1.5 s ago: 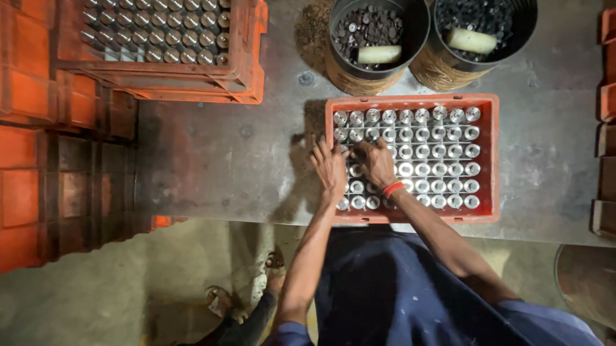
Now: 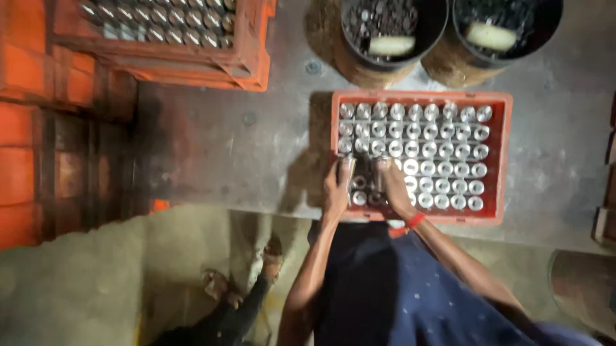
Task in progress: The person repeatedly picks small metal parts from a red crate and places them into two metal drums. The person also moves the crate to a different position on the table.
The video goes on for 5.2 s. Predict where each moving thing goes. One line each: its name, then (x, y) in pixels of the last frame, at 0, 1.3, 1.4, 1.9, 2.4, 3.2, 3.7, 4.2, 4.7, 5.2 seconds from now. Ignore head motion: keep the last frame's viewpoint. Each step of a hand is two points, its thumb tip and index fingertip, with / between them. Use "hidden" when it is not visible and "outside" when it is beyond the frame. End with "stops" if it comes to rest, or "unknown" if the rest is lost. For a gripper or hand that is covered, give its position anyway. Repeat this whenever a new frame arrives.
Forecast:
shiny metal cylinder: (381, 173) (361, 165) stops
shiny metal cylinder: (359, 182) (379, 188) (365, 188) (360, 181) stops
shiny metal cylinder: (359, 198) (359, 198) (359, 198) (361, 197) (384, 194) hidden hidden hidden hidden hidden
shiny metal cylinder: (379, 130) (379, 130) (379, 130) (379, 130) (379, 130) (376, 127) (366, 144) (378, 133) stops
shiny metal cylinder: (396, 130) (396, 130) (396, 130) (396, 130) (396, 130) (395, 132) (416, 156) (400, 138) (396, 129) (396, 129)
shiny metal cylinder: (378, 147) (378, 147) (378, 147) (378, 147) (378, 147) (378, 147) (378, 147) (377, 147) (375, 148) (375, 168)
shiny metal cylinder: (396, 148) (396, 148) (396, 148) (396, 148) (396, 148) (396, 148) (396, 148) (395, 149) (394, 149) (430, 164)
left hand: (353, 163)/(341, 150) (349, 192)/(344, 178) (351, 202)/(350, 180) (346, 198)/(344, 194) (353, 204)/(351, 195) (382, 126)/(375, 118) (368, 156)/(368, 141) (374, 146)/(378, 129) (377, 152)/(365, 141) (362, 151)/(362, 146)
right hand: (374, 162)/(381, 150) (368, 200)/(374, 180) (365, 206)/(368, 183) (360, 206)/(359, 196) (375, 201)/(376, 189) (390, 131)/(396, 123) (426, 137)/(409, 148) (394, 147)/(404, 135) (391, 156)/(393, 145) (423, 149)/(425, 141)

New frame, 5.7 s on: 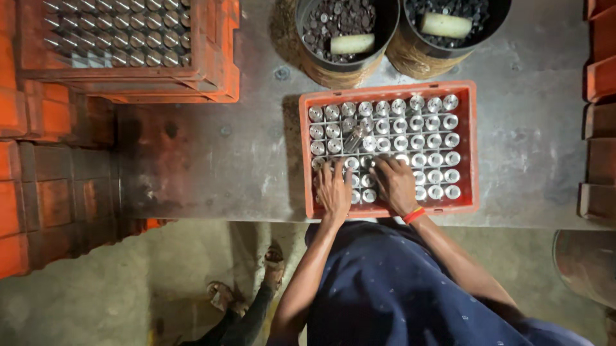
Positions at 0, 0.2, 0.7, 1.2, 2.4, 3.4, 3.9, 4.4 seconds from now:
left hand: (352, 169)/(345, 158) (358, 164)/(346, 156) (358, 173)/(348, 159) (359, 181)/(347, 174) (345, 206)/(350, 193) (366, 176)/(364, 170) (375, 135)/(364, 126) (376, 149)/(376, 133)
right hand: (373, 172)/(374, 160) (369, 171)/(368, 158) (372, 179)/(378, 161) (369, 190)/(373, 180) (362, 205)/(358, 195) (394, 167)/(399, 161) (416, 129)/(417, 123) (400, 151)/(399, 135)

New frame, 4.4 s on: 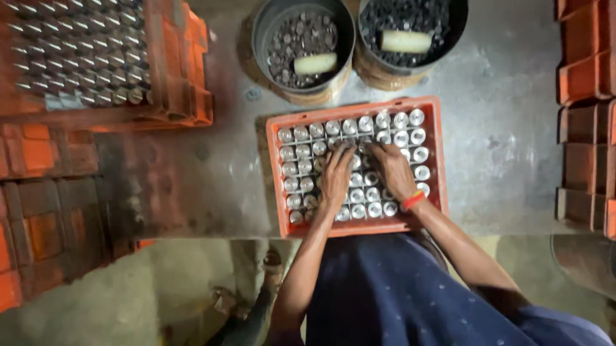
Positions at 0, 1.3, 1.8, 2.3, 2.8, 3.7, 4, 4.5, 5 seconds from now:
shiny metal cylinder: (371, 178) (372, 172) (386, 179) (373, 175) (373, 175) (373, 175) (373, 175) hidden hidden
shiny metal cylinder: (372, 194) (372, 194) (372, 194) (375, 191) (388, 198) (374, 194) stops
shiny metal cylinder: (374, 210) (374, 210) (374, 210) (374, 210) (374, 210) (411, 203) (380, 210) (375, 209) (375, 209)
shiny metal cylinder: (384, 138) (384, 138) (384, 138) (384, 138) (384, 138) (384, 138) (384, 138) (382, 138) (375, 154)
shiny metal cylinder: (401, 138) (401, 138) (401, 138) (401, 138) (401, 138) (401, 138) (401, 138) (401, 138) (439, 144)
left hand: (352, 161)/(351, 146) (360, 177)/(351, 166) (359, 186)/(352, 173) (366, 196)/(355, 185) (362, 201)/(357, 188) (358, 203)/(354, 197) (363, 222)/(361, 208) (383, 145)/(374, 137) (374, 146)/(365, 137)
right hand: (375, 163)/(374, 147) (366, 179)/(371, 172) (377, 185)/(383, 171) (370, 199)/(373, 192) (383, 199)/(386, 183) (410, 196)/(410, 186) (384, 218)/(380, 201) (400, 144)/(401, 135) (455, 132)/(433, 126)

